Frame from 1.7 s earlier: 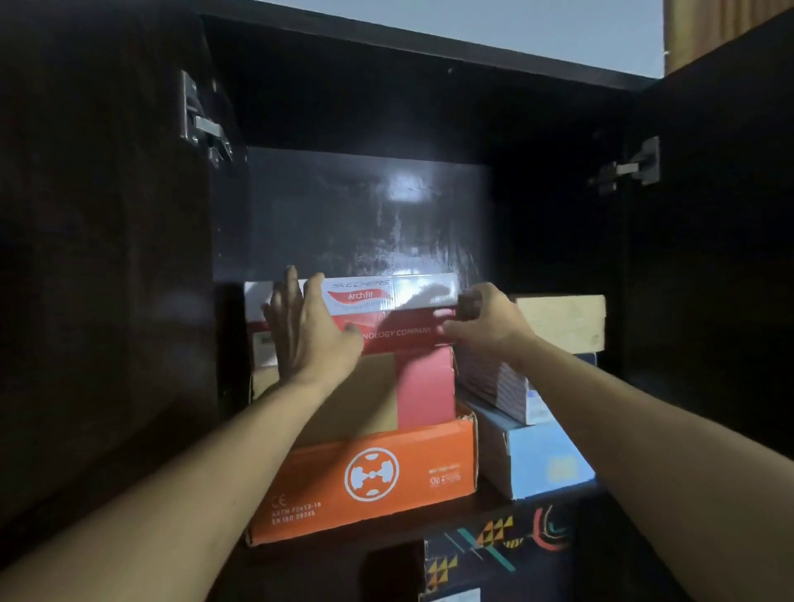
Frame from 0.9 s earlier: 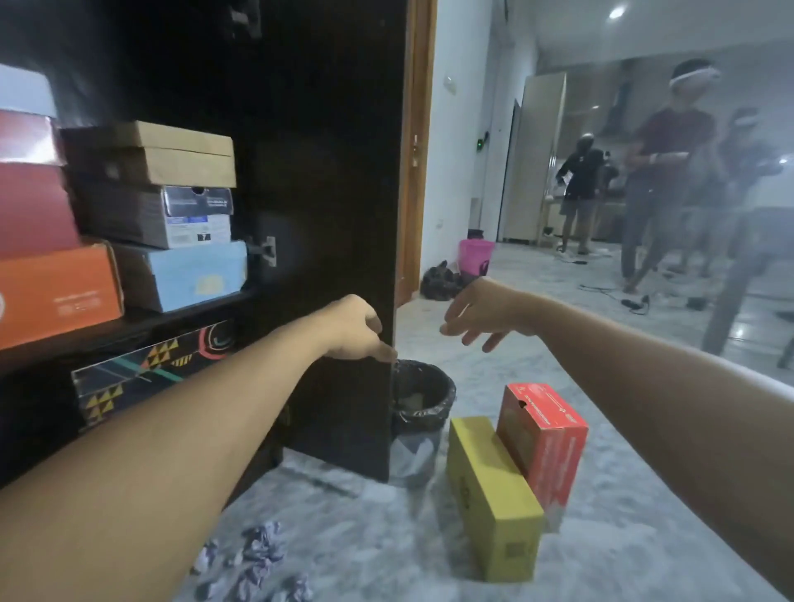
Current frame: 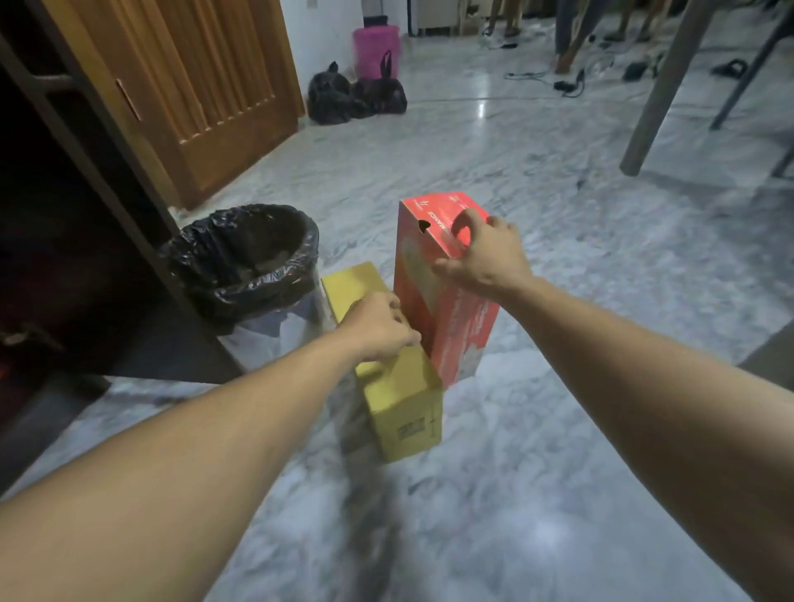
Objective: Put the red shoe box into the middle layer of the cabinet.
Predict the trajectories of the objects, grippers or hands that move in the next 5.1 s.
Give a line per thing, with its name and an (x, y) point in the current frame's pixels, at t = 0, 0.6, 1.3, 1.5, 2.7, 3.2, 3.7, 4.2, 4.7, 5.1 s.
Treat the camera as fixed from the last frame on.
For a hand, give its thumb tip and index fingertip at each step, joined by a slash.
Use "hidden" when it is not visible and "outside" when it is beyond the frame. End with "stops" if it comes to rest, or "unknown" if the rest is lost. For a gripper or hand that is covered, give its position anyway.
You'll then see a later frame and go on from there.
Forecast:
red GoWalk shoe box: (444, 285) (547, 296) (574, 355) (574, 357) hidden hidden hidden hidden hidden hidden
left hand: (422, 336)/(397, 303) (495, 330)/(441, 299) (511, 362)/(489, 325) (503, 359)/(483, 323) unknown
right hand: (433, 264)/(455, 235) (637, 308)/(641, 287) (639, 388)/(663, 362) (630, 389)/(667, 362) unknown

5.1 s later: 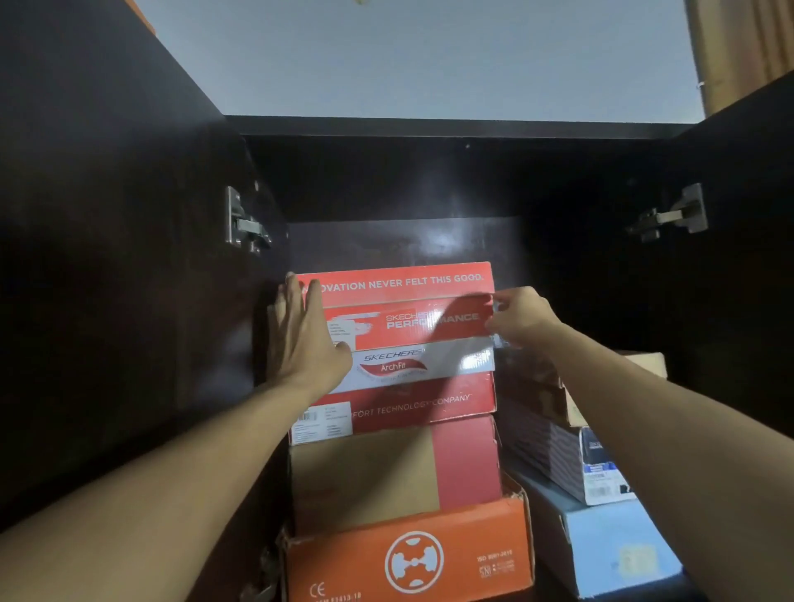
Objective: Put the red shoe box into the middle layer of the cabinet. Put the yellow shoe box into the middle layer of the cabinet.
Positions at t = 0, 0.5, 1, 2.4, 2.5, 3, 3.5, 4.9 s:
left hand: (342, 342)/(313, 279) (571, 536)/(562, 494) unknown
right hand: (491, 320)/(485, 307) (696, 506)/(693, 489) unknown

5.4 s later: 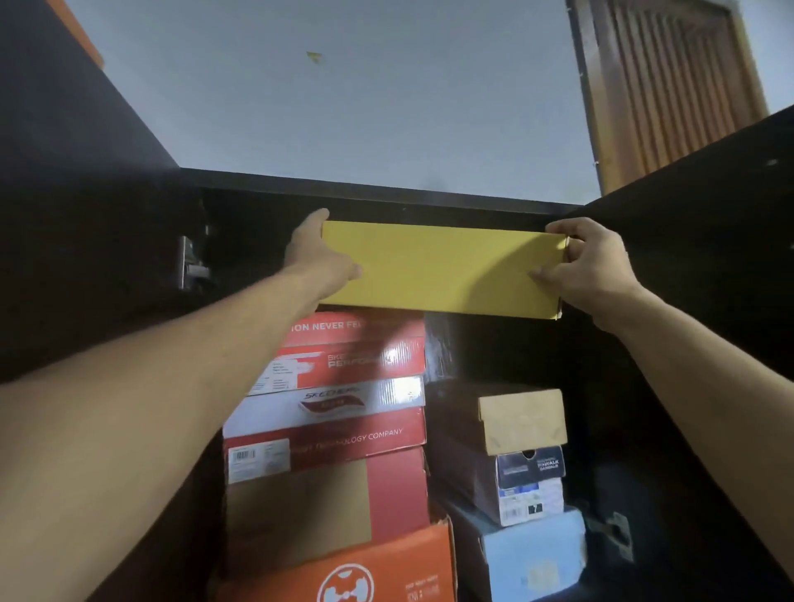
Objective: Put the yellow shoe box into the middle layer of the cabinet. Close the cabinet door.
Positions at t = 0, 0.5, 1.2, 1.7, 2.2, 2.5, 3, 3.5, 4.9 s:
yellow shoe box: (442, 269) (359, 275) (336, 280) stops
dark right-side cabinet door: (701, 447) (701, 447) (701, 447) (701, 447) (701, 447) (701, 447) (701, 447) outside outside
left hand: (357, 268)/(321, 209) (279, 290)/(249, 230) (285, 343)/(263, 276) (313, 377)/(268, 310) (419, 568)/(400, 507) outside outside outside outside
right hand: (530, 270)/(546, 228) (448, 274)/(450, 236) (413, 317)/(411, 290) (401, 364)/(406, 335) (517, 516)/(536, 483) outside outside outside outside/(483, 537)

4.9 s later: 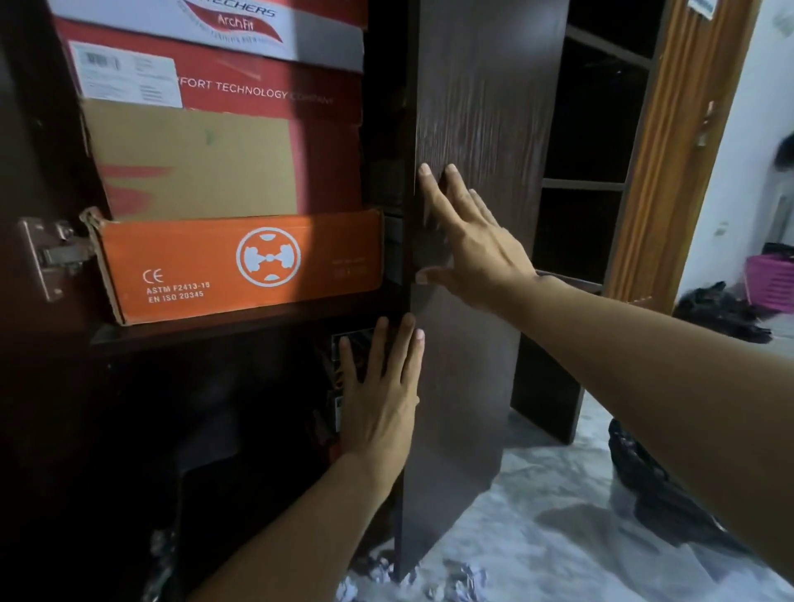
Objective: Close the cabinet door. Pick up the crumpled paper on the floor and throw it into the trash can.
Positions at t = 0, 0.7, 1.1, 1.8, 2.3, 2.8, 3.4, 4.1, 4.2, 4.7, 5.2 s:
dark right-side cabinet door: (478, 217) (453, 203) (464, 144) stops
dark left-side cabinet door: (31, 285) (31, 285) (31, 285) outside (138, 184) (265, 187) (239, 183) (328, 474) stops
trash can with black liner: (676, 496) (676, 496) (676, 496) (676, 496) (676, 496) (676, 496) (676, 496) (676, 496) (676, 496) (676, 496) (702, 504)
left hand: (410, 409)/(408, 334) (366, 386)/(367, 313) (353, 361)/(343, 253) unknown
right hand: (420, 277)/(428, 166) (414, 243)/(376, 176) (356, 149)/(359, 57) unknown

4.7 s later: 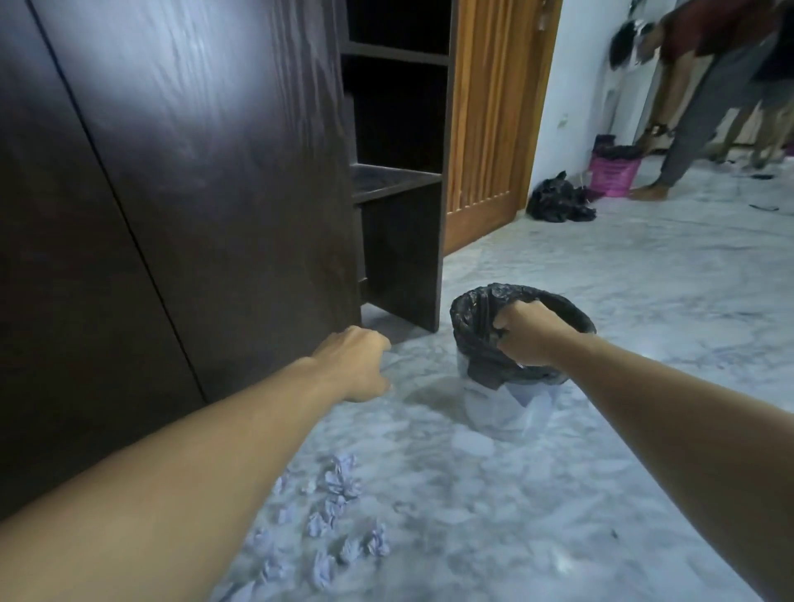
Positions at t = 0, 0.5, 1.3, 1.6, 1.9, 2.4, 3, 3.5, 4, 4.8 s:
trash can with black liner: (511, 360) (518, 353) (508, 424) (516, 428) stops
handful of crumpled white paper: (270, 568) (270, 568) (270, 568) (270, 568) (270, 568) (270, 568) (270, 568) outside outside (420, 396)
handful of crumpled white paper: (354, 550) (354, 550) (354, 550) (354, 550) (354, 550) (354, 550) (354, 550) (270, 593) (304, 593) (486, 380)
left hand: (387, 382)/(382, 359) (482, 382)/(485, 337) (441, 461)/(456, 441) (436, 492)/(451, 440) (341, 542)/(328, 486) outside outside/(245, 562) outside/(243, 585) outside (422, 400)/(425, 384)
right hand: (511, 338)/(511, 348) (550, 372)/(527, 348) (567, 500)/(546, 463) (524, 523)/(518, 471) (411, 563)/(399, 524) outside/(357, 521) outside/(296, 546) outside/(271, 563) outside/(298, 591) (475, 381)/(478, 355)

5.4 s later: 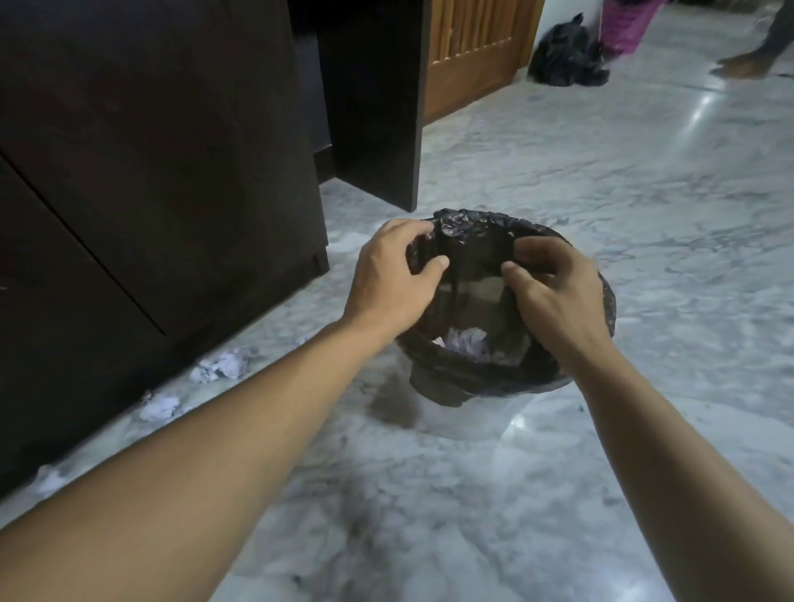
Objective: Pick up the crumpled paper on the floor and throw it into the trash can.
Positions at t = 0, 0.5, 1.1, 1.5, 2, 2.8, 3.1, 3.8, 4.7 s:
handful of crumpled white paper: (159, 407) (159, 407) (159, 407) (157, 421) (172, 435) (202, 427) (281, 295) (457, 334) hidden
handful of crumpled white paper: (299, 367) (299, 367) (299, 367) (279, 384) (282, 396) (303, 380) (356, 251) (488, 353) hidden
left hand: (442, 251)/(429, 219) (253, 410)/(224, 383) (118, 443)/(33, 467) (198, 439)/(144, 392) (193, 439)/(179, 433) (204, 443)/(195, 424) (293, 306)/(280, 291) (418, 250)/(399, 216) (247, 432)/(166, 402)
right hand: (506, 262)/(511, 242) (277, 359)/(280, 331) (268, 429)/(294, 339) (249, 434)/(254, 359) (264, 427)/(259, 386) (308, 396)/(287, 381) (344, 257)/(342, 253) (506, 266)/(528, 237) (281, 442)/(312, 381)

